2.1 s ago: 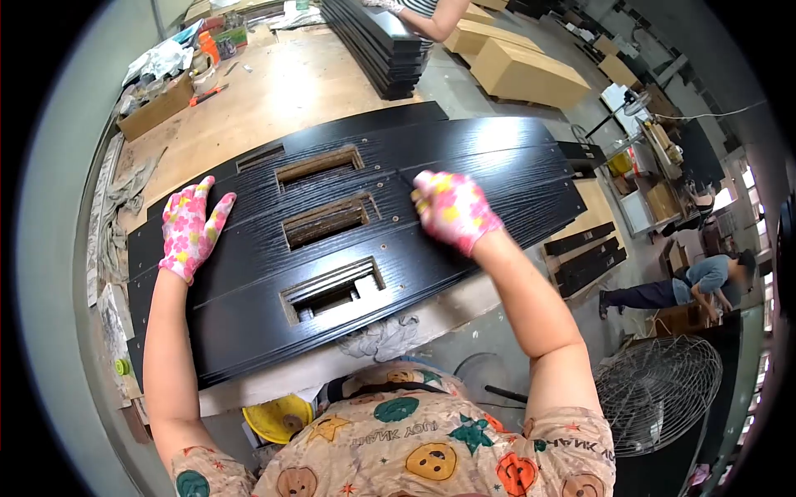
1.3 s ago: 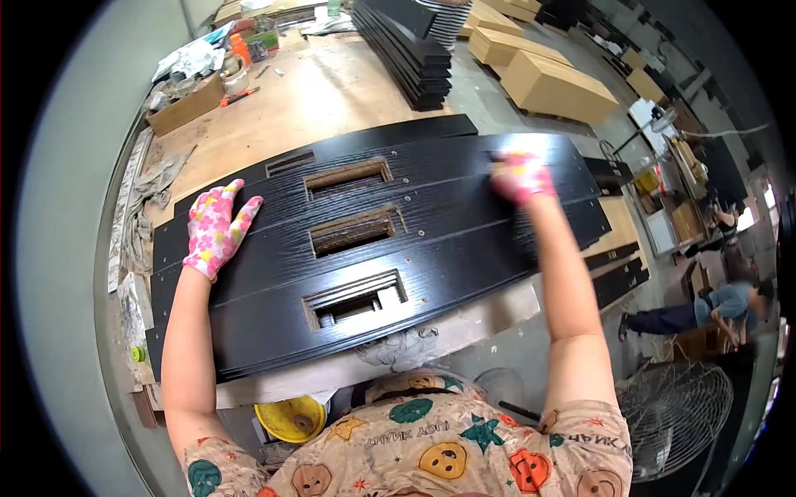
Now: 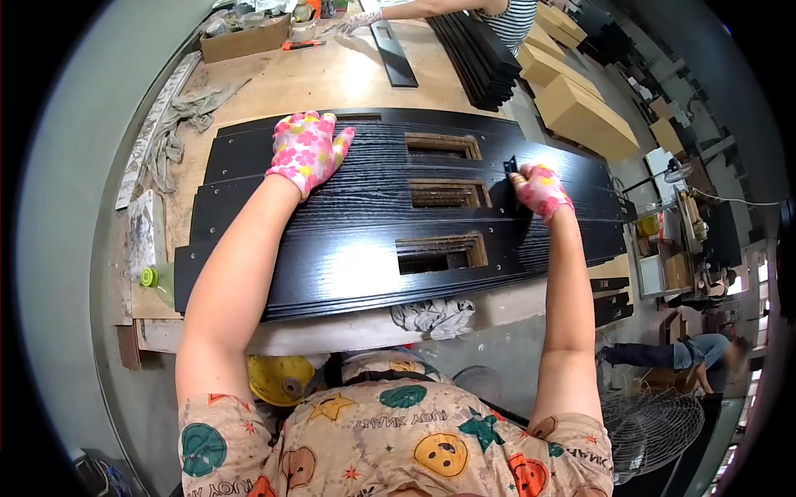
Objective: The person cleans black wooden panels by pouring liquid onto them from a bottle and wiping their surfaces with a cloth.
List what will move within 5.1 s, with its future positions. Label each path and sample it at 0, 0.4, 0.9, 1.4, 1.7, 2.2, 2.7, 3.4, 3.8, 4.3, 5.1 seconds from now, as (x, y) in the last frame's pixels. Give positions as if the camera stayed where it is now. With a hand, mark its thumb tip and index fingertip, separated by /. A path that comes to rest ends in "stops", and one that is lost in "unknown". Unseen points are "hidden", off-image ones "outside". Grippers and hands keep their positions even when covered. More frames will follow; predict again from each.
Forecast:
small flat black scraper: (511, 168) (455, 165) (406, 217) (405, 215) hidden hidden hidden (184, 218) hidden hidden (448, 216)
left hand: (350, 133)/(328, 124) (352, 133)/(329, 122) (353, 139)/(330, 116) (220, 179)/(196, 152) (263, 277)/(225, 226) (225, 273)/(215, 260) (220, 274)/(210, 262) (223, 274)/(208, 266) (222, 269)/(209, 265) (296, 309)/(294, 286) (226, 292)/(220, 277)
right hand: (508, 178)/(513, 184) (456, 184)/(464, 184) (422, 229)/(432, 242) (410, 234)/(423, 236) (294, 190)/(306, 194) (191, 212)/(216, 210) (260, 173)/(273, 182) (198, 228)/(207, 225) (326, 134)/(338, 139) (202, 205)/(209, 201) (452, 220)/(453, 238)

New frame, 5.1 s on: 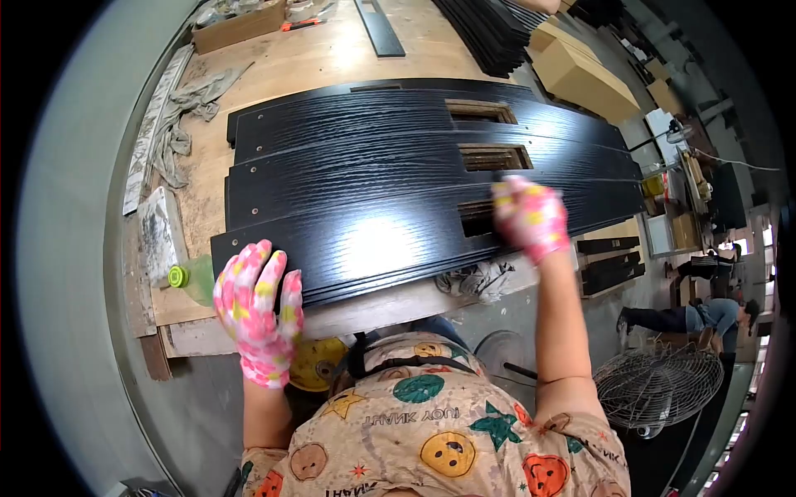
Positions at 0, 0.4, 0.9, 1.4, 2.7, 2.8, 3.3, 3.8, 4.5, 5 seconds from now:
small flat black scraper: (499, 180) hidden hidden hidden hidden hidden hidden (569, 253) (534, 255) (534, 255)
green plastic bottle with lime cap: (194, 278) (194, 278) (194, 278) (194, 278) (194, 278) (194, 278) (194, 278) (194, 278) (194, 278) (141, 307)
crumpled light grey cloth: (473, 280) (473, 280) (473, 280) (473, 280) (473, 280) (473, 280) (473, 280) (473, 280) (473, 280) (563, 288)
left hand: (283, 278)/(278, 261) (288, 238)/(282, 212) (379, 200)/(368, 167) (397, 182)/(374, 144) (373, 102)/(348, 90) (373, 102)/(346, 91) (368, 101)/(346, 90) (401, 111)/(376, 78) (208, 334)/(174, 341) (123, 323)/(112, 306)
right hand: (504, 184)/(504, 201) (423, 260)/(424, 260) (535, 240)/(535, 237) (562, 172)/(561, 176) (592, 126)/(590, 131) (561, 134)/(560, 139) (582, 151)/(578, 153) (569, 257)/(565, 261) (463, 297)/(460, 266) (581, 286)/(569, 267)

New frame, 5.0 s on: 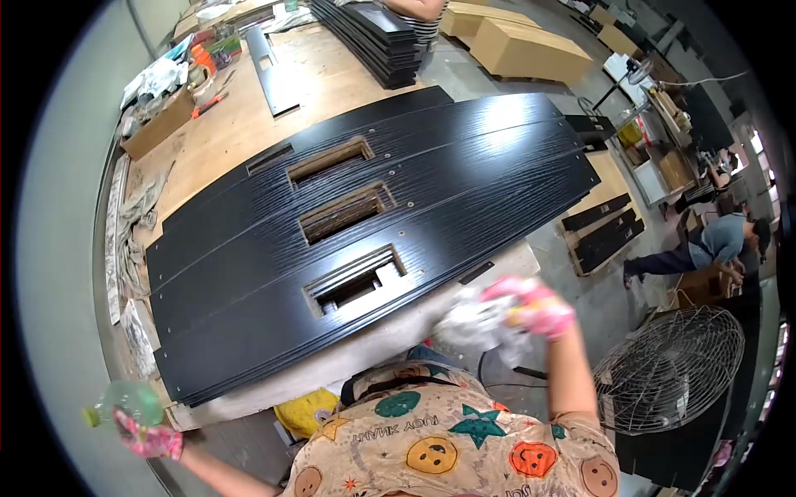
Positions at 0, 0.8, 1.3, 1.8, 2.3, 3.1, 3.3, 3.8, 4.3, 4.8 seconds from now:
green plastic bottle with lime cap: (127, 406) (355, 154) (358, 103) (383, 148) (215, 147) (213, 150) stops
crumpled light grey cloth: (480, 326) (539, 141) (558, 132) (567, 134) (509, 130) (576, 157) (444, 180) (414, 163) (385, 164) (435, 181)
left hand: (124, 416)/(115, 404) (378, 156)/(408, 131) (392, 100)/(405, 87) (408, 152)/(428, 125) (204, 159)/(195, 145) (201, 172)/(198, 153) (201, 174)/(198, 155) (201, 175)/(195, 157) (195, 180)/(196, 163) (201, 184)/(195, 164)
right hand: (504, 319)/(483, 299) (552, 146)/(557, 131) (578, 142)/(585, 137) (584, 140)/(589, 133) (509, 130)/(504, 118) (575, 148)/(569, 145) (455, 154)/(459, 154) (396, 162)/(399, 156) (415, 133)/(415, 128) (471, 155)/(461, 143)

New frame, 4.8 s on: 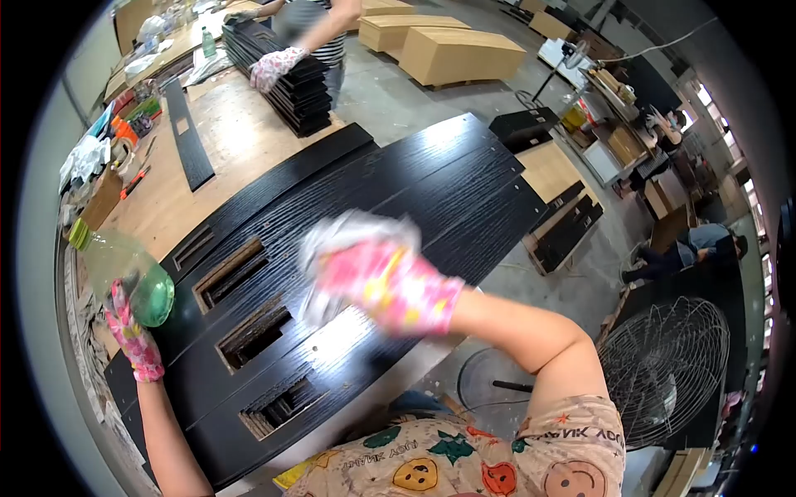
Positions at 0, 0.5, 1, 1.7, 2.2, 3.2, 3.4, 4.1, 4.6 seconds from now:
green plastic bottle with lime cap: (127, 275) (125, 273) (129, 265) (136, 256) (133, 264) (93, 328) (94, 329) (101, 311) (100, 310)
crumpled light grey cloth: (354, 255) (448, 218) (415, 228) (355, 178) (401, 224) (189, 290) (172, 338) (327, 334) (245, 393)
left hand: (129, 305)/(119, 281) (125, 298)/(122, 275) (125, 288)/(117, 269) (134, 281)/(124, 268) (126, 283)/(120, 269) (97, 341)/(86, 334) (95, 341)/(88, 333) (102, 337)/(96, 321) (108, 337)/(91, 327)
right hand: (379, 238)/(366, 223) (456, 208)/(455, 197) (419, 250)/(400, 231) (335, 204)/(336, 197) (410, 247)/(394, 219) (193, 301)/(182, 283) (199, 352)/(171, 351) (360, 358)/(337, 328) (264, 399)/(239, 384)

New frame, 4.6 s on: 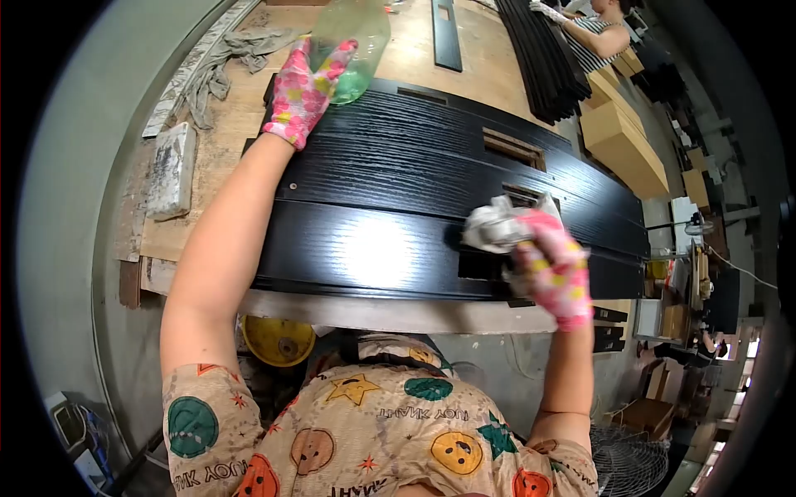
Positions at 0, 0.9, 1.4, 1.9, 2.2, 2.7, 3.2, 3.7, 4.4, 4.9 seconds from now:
green plastic bottle with lime cap: (350, 45) (229, 76) (286, 304) (247, 185) (260, 160) (206, 203) (256, 221) (227, 229) (178, 321) (173, 301)
crumpled light grey cloth: (507, 231) (510, 241) (508, 114) (501, 117) (500, 118) (494, 115) (496, 114) (499, 115) (495, 117) (492, 116)
left hand: (321, 68)/(317, 44) (206, 80)/(191, 66) (289, 327)/(259, 293) (243, 218)/(235, 178) (254, 196)/(264, 154) (203, 239)/(202, 198) (249, 261)/(252, 227) (228, 276)/(227, 231) (193, 343)/(174, 328) (173, 302)/(158, 314)
right hand: (520, 248)/(519, 223) (514, 281)/(501, 273) (507, 109)/(501, 97) (504, 129)/(498, 113) stops

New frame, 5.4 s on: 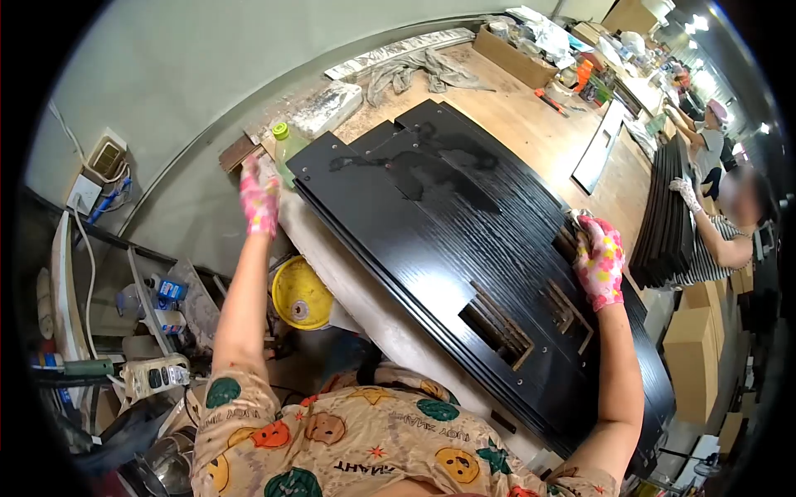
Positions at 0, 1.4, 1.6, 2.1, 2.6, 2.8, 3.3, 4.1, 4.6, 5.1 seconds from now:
crumpled light grey cloth: (581, 227) (414, 110) (490, 168) (488, 180) (463, 220) (369, 145) (329, 137) (331, 185) (447, 290) (428, 235)
left hand: (276, 176)/(258, 154) (582, 313)/(590, 307) (572, 321)/(581, 279) (573, 327)/(582, 282) (573, 324)/(573, 296) (579, 319)/(588, 290) (573, 334)/(579, 303) (565, 339)/(569, 319) (534, 401)/(551, 358) (527, 406)/(537, 372)
right hand: (584, 238)/(583, 221) (423, 129)/(409, 110) (494, 184)/(478, 162) (502, 209)/(479, 182) (476, 248)/(441, 230) (378, 179)/(351, 162) (338, 165)/(309, 148) (345, 212)/(308, 199) (464, 326)/(420, 306) (428, 272)/(402, 246)

